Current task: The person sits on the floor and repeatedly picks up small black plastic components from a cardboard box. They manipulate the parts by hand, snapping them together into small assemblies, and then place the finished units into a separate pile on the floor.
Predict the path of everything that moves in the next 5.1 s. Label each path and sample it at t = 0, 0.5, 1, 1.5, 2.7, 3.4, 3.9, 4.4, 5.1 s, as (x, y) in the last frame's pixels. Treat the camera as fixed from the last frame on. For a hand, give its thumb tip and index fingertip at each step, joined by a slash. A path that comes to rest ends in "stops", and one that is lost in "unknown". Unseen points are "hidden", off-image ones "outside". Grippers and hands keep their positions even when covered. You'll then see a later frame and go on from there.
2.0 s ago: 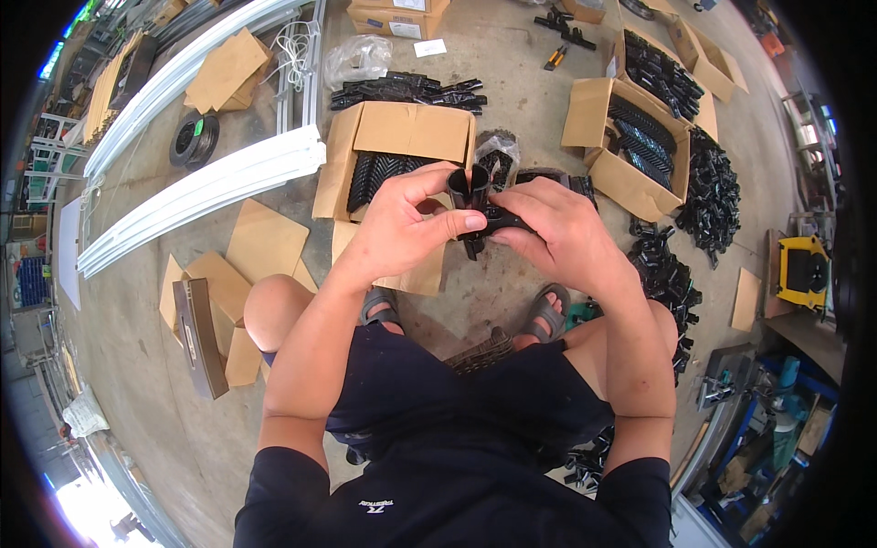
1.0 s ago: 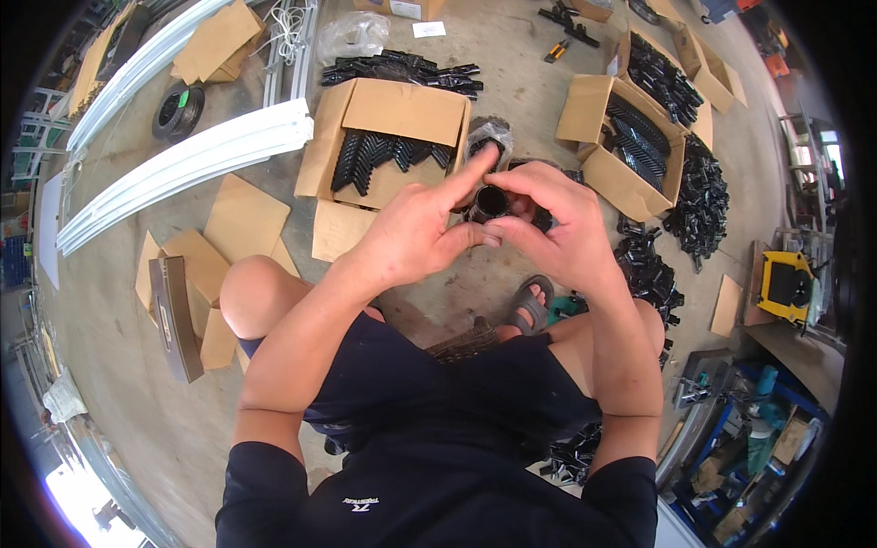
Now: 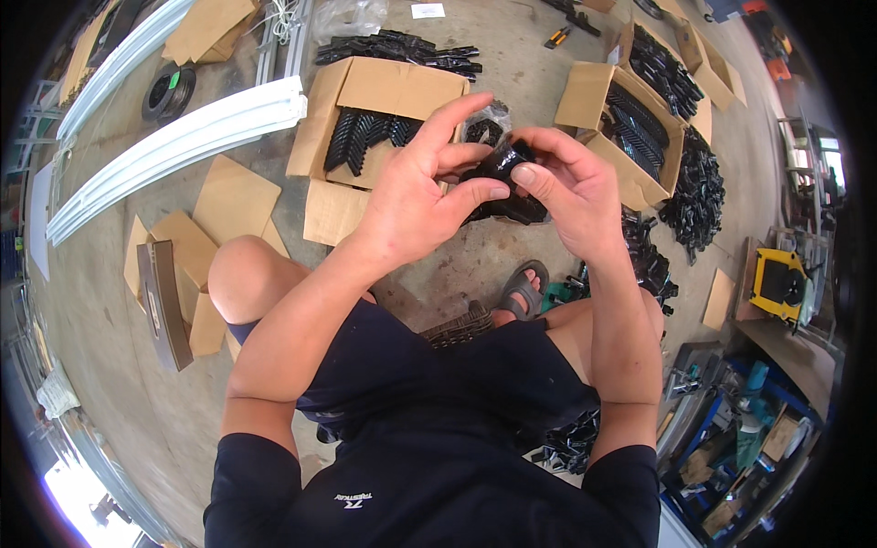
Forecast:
black T-shaped pipe connector: (499, 169) (503, 170) (500, 167) (489, 153) (468, 133) (484, 143) (482, 169) (483, 171) (481, 161)
left hand: (504, 192)/(483, 101) (498, 208)/(501, 109) (500, 193)/(494, 125) (497, 175)/(461, 90) (451, 165)/(451, 76) (467, 171)/(476, 80) (473, 184)/(485, 94) (473, 182)/(487, 94) (473, 180)/(469, 126)
right hand: (518, 171)/(512, 139) (532, 163)/(526, 131) (525, 164)/(519, 133) (533, 142)/(519, 118) (525, 193)/(528, 193) (560, 120)/(553, 110) (498, 171)/(497, 154) (500, 177)/(482, 154) (528, 146)/(525, 128)

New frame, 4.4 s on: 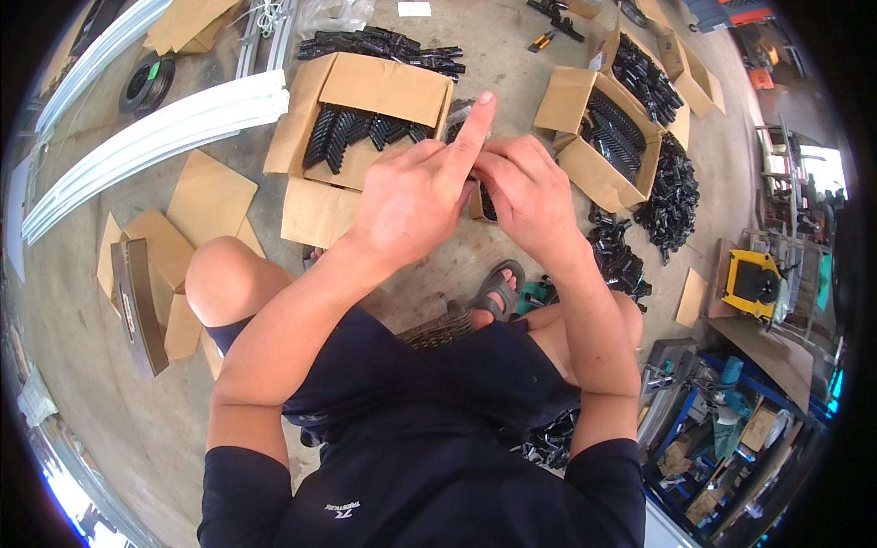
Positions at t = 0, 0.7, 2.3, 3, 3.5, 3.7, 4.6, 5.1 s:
black T-shaped pipe connector: (474, 174) (472, 165) (446, 135) (444, 255) (445, 255) (441, 253) (448, 256) (446, 258)
left hand: (462, 185)/(486, 99) (462, 182)/(463, 129) (430, 124)/(411, 113) (440, 246)/(427, 234) (445, 246)/(434, 236) (439, 244)/(428, 234) (441, 249)/(429, 241) (442, 254)/(428, 244)
right hand: (490, 180)/(475, 158) (519, 151)/(517, 134) (511, 122)/(508, 111) (465, 242)/(459, 238) (466, 242)/(460, 239) (462, 237)/(455, 233) (470, 252)/(468, 244) (468, 252)/(468, 245)

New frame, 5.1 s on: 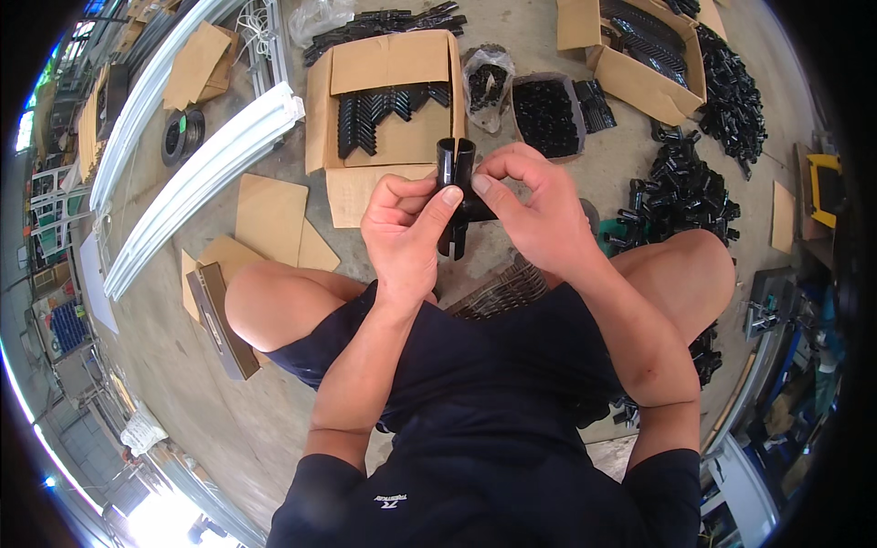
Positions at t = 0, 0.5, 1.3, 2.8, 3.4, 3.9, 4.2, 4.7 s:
black T-shaped pipe connector: (459, 199) (464, 199) (465, 198) (447, 184) (799, 279) hidden hidden hidden
left hand: (451, 195)/(433, 188) (453, 194)/(435, 187) (455, 198)/(433, 190) (380, 173)/(385, 168) (395, 168)/(425, 153) (259, 144)/(287, 97) (202, 38)/outside (148, 52)/(230, 17)
right hand: (483, 187)/(484, 180) (486, 187)/(488, 179) (487, 188)/(491, 179) (454, 202)/(451, 174) (814, 302)/(816, 285) (734, 398)/(730, 403) (765, 228)/(761, 231) (385, 121)/(399, 116)

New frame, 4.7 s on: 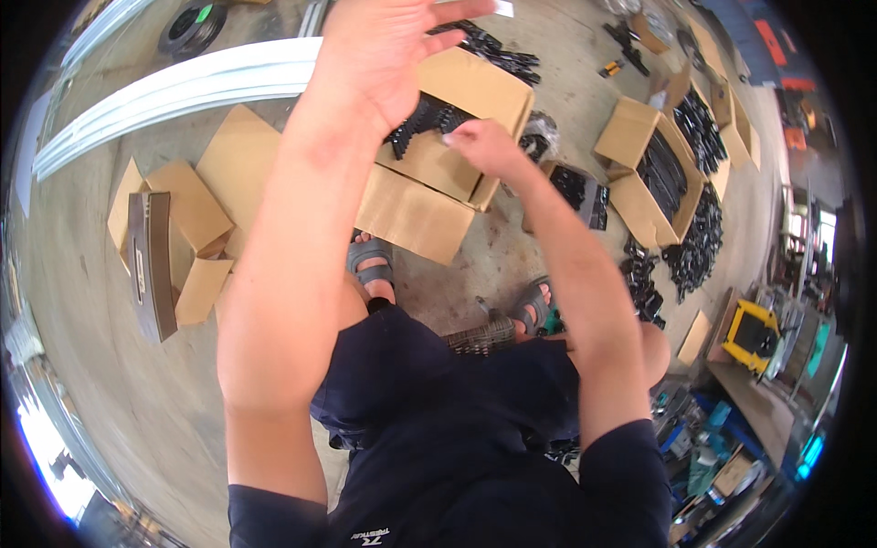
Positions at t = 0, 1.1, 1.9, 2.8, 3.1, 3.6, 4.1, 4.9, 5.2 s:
black T-shaped pipe connector: hidden hidden (670, 195) (667, 197) (668, 215) (655, 278) (660, 252) (609, 209) (595, 207)
left hand: outside (545, 26)/(519, 50) (227, 280)/(228, 288) (244, 296)/(233, 311) (231, 240)/(240, 251) (654, 330)/(622, 277) (587, 179)/(578, 167) (585, 200)/(578, 163) (573, 171)/(558, 143)
right hand: (449, 145)/(458, 144) (468, 128)/(468, 121) (686, 212)/(670, 195) (678, 204)/(664, 196) (684, 223)/(674, 197) (643, 276)/(653, 254) (673, 262)/(672, 232) (622, 221)/(614, 209) (610, 220)/(604, 204)

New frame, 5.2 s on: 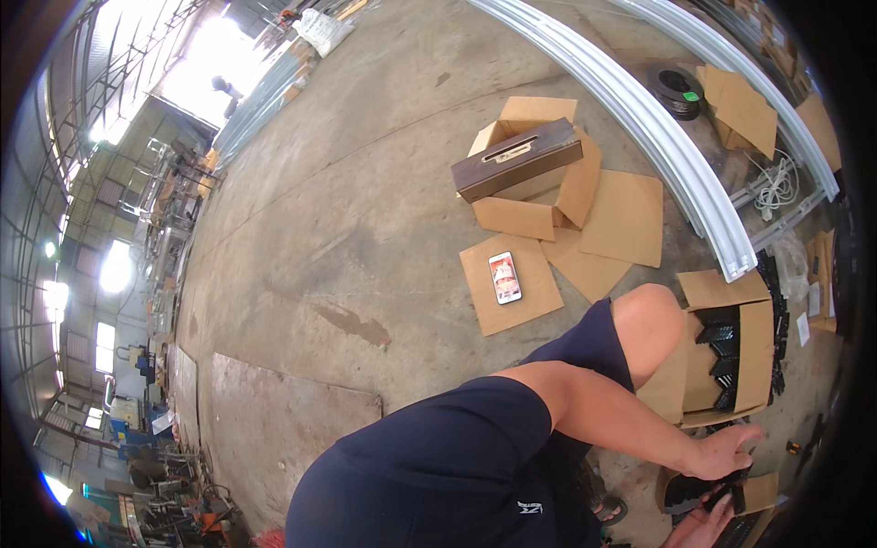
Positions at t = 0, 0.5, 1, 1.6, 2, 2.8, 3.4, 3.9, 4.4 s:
black T-shaped pipe connector: (730, 486) (743, 493) (737, 502) (736, 501) (730, 509) (729, 505) (778, 475) (780, 446) (782, 444)
left hand: (745, 458)/(756, 437) (735, 495)/(752, 473) (721, 504)/(752, 471) (721, 505)/(761, 467) (708, 514)/(747, 494) (713, 507)/(756, 485) unknown
right hand: (731, 497)/(736, 489) (729, 505)/(735, 505) (734, 511)/(745, 504) (720, 522)/(730, 519) (722, 519)/(741, 501) (709, 517)/(734, 504) (753, 504)/(753, 496) (683, 468)/(686, 464) (696, 468)/(696, 471)

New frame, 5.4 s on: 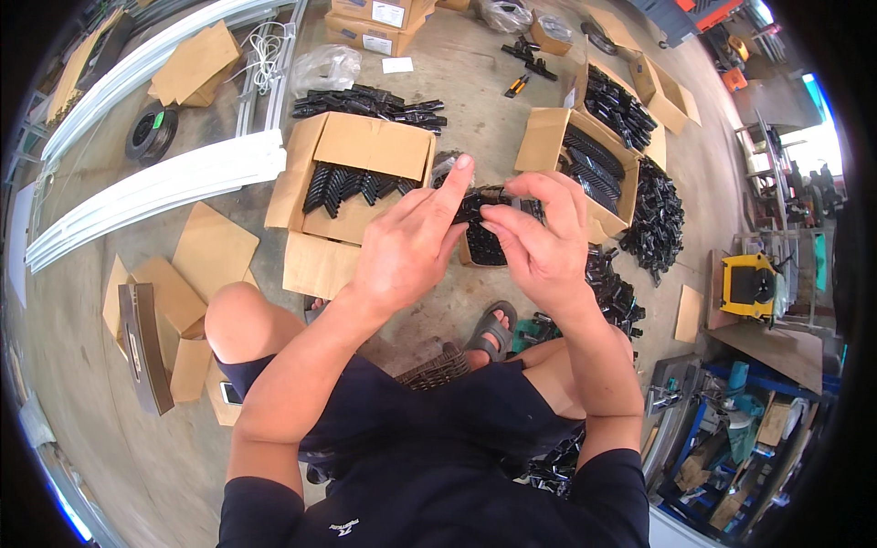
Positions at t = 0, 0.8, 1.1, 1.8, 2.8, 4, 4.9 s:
black T-shaped pipe connector: (488, 205) (489, 197) (489, 198) (396, 124) (395, 133) (428, 165) (427, 160)
left hand: (459, 229)/(467, 159) (457, 223)/(473, 157) (460, 220)/(469, 155) (385, 150)/(381, 127) (375, 159)/(374, 137) (417, 178)/(417, 163) (418, 174)/(413, 156)
right hand: (501, 224)/(499, 210) (494, 211)/(488, 200) (490, 210)/(484, 195) (498, 218)/(505, 217) (435, 207)/(434, 207) (450, 180)/(448, 172) (447, 166)/(442, 162)

